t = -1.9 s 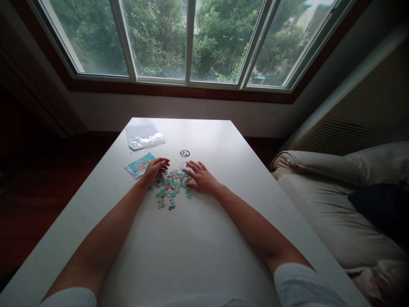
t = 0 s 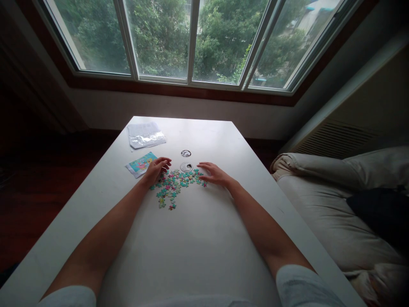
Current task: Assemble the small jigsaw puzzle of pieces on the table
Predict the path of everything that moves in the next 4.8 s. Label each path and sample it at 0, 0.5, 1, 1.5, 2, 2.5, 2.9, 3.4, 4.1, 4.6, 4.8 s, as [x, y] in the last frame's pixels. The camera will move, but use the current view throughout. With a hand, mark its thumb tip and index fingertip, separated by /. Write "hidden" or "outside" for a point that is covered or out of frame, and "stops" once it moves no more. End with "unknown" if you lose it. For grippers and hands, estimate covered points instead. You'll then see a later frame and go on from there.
left hand: [168, 162]/[171, 162] [181, 178]/[183, 174] [164, 224]/[174, 200] [174, 228]/[185, 203] [192, 232]/[203, 208] [200, 215]/[207, 195] [196, 206]/[201, 187] [169, 177]/[166, 165] [177, 186]/[176, 172] stops
right hand: [200, 178]/[197, 166] [200, 171]/[197, 165] [199, 171]/[197, 165] [199, 171]/[197, 166] [199, 171]/[197, 167] [199, 172]/[197, 167] [199, 172]/[197, 167] [198, 175]/[195, 167] [188, 185]/[186, 170] [187, 186]/[183, 172] [188, 185]/[184, 173]

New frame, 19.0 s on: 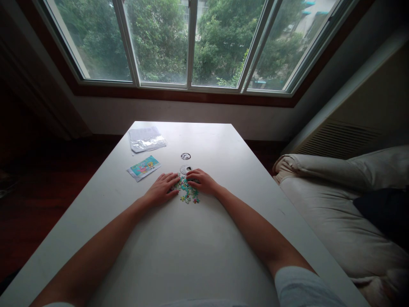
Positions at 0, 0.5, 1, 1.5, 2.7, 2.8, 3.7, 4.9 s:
right hand: [189, 184]/[185, 180] [189, 183]/[185, 180] [189, 183]/[185, 180] [189, 183]/[186, 180] [190, 179]/[188, 178] [193, 173]/[191, 175] [194, 175]/[192, 173] [195, 178]/[193, 176]

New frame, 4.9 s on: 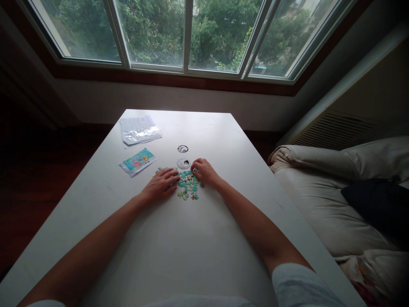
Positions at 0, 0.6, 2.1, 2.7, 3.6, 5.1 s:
left hand: [176, 187]/[182, 179] [177, 188]/[183, 180] [177, 187]/[183, 180] [170, 178]/[175, 175] [162, 171]/[165, 172] [160, 171]/[164, 171]

